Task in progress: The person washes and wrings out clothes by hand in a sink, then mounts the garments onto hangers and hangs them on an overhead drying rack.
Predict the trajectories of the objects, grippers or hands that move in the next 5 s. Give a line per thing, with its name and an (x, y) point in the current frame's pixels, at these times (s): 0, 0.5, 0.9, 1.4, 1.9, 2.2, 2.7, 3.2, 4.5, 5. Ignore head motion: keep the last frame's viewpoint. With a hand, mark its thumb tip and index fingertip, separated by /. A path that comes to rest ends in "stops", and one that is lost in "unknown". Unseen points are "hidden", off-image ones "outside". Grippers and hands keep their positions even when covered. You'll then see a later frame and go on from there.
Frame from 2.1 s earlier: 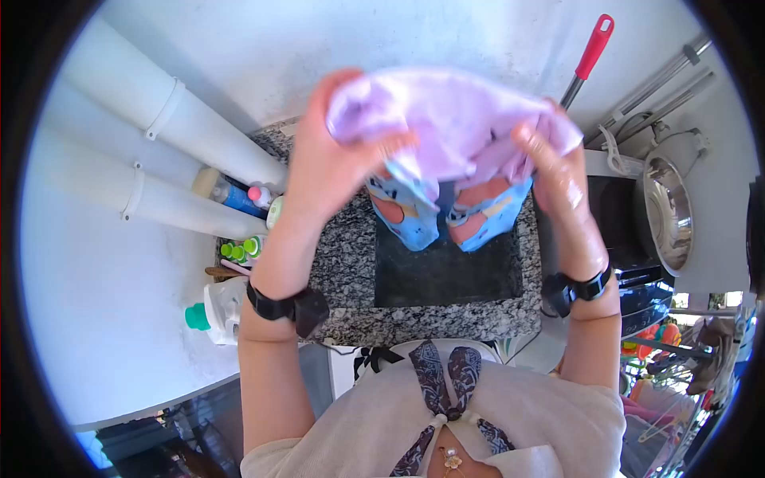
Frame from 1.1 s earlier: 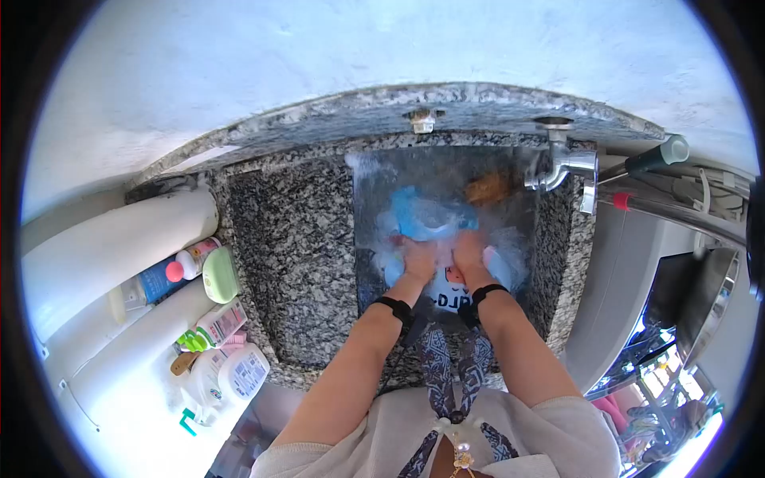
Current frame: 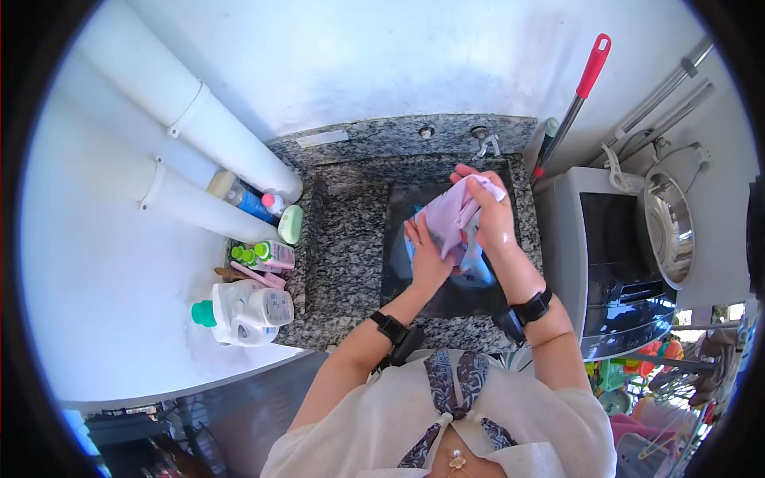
blue and pink cartoon tote bag: (454, 227) (450, 198) (449, 222) (403, 224) (382, 225) (383, 200) (335, 245) (354, 242) (350, 255) (370, 256)
left hand: (455, 248)/(416, 213) (396, 140)/(410, 132) (437, 211)/(372, 129) (392, 179)/(376, 166) (334, 186)/(348, 174) (315, 240)/(356, 248) (321, 266)/(338, 253) (364, 262)/(370, 260) (365, 288)/(360, 282) (370, 286)/(345, 264)
right hand: (471, 177)/(471, 179) (457, 157)/(461, 130) (452, 143)/(469, 115) (417, 254)/(455, 131) (403, 220)/(418, 200) (348, 236)/(340, 212) (356, 292)/(337, 277) (354, 219)/(364, 214) (329, 255)/(338, 212) (362, 237)/(368, 218)

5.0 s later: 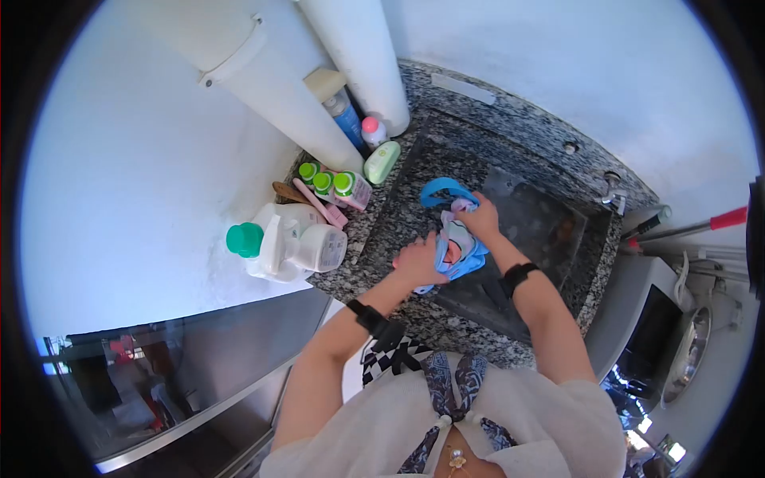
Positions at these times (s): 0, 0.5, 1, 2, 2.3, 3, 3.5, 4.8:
blue and pink cartoon tote bag: (457, 239) (506, 237) (503, 215) (446, 228) (454, 229) (524, 222) (511, 217) (417, 230)
left hand: (442, 270)/(426, 234) (476, 228)/(500, 235) (492, 215)/(501, 193) (446, 265)/(455, 259) (423, 218)/(440, 238) (469, 194)/(464, 174) (514, 274)/(533, 267) (463, 280)/(471, 273)
right hand: (458, 216)/(470, 196) (526, 247)/(545, 242) (542, 189)/(519, 187) (439, 212)/(450, 192) (466, 215)/(478, 208) (577, 222)/(572, 207) (491, 203)/(476, 210) (419, 224)/(414, 214)

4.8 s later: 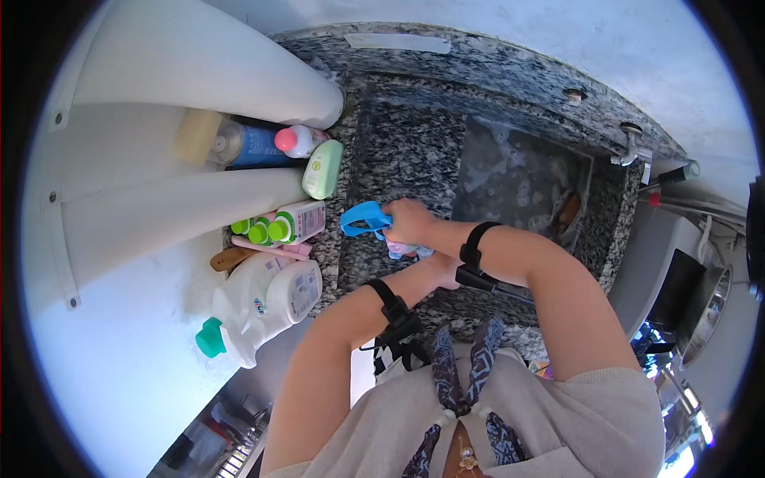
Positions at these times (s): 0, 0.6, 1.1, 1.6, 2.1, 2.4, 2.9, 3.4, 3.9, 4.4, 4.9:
blue and pink cartoon tote bag: (392, 235) (414, 223) (566, 323) outside outside outside outside outside outside outside outside
left hand: (458, 281)/(467, 267) (468, 288)/(478, 276) (551, 401)/(561, 389) outside outside outside outside outside outside outside outside
right hand: (391, 230)/(383, 216) (406, 208)/(407, 201) (626, 311)/(626, 298) outside outside outside outside outside outside outside (618, 463)/(619, 460)

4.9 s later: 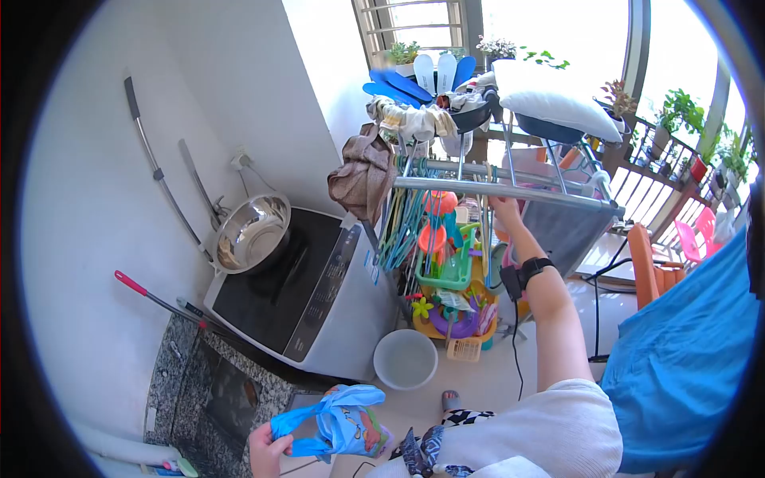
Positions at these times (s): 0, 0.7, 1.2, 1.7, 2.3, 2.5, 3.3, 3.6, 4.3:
blue and pink cartoon tote bag: (347, 421) (361, 396) (359, 408) (347, 427) (385, 468) outside outside (500, 473) (622, 395)
thin blue wire hanger: hidden hidden hidden (471, 339) outside outside outside outside hidden
left hand: (291, 436)/(290, 424) (305, 414)/(303, 403) (314, 418)/(312, 409) (302, 437)/(309, 423) outside outside outside outside/(630, 475) (566, 422)/(565, 352)
right hand: (489, 189)/(493, 187) (439, 183)/(441, 171) (445, 179)/(454, 176) (481, 322)/(479, 318) outside/(433, 463) outside outside unknown

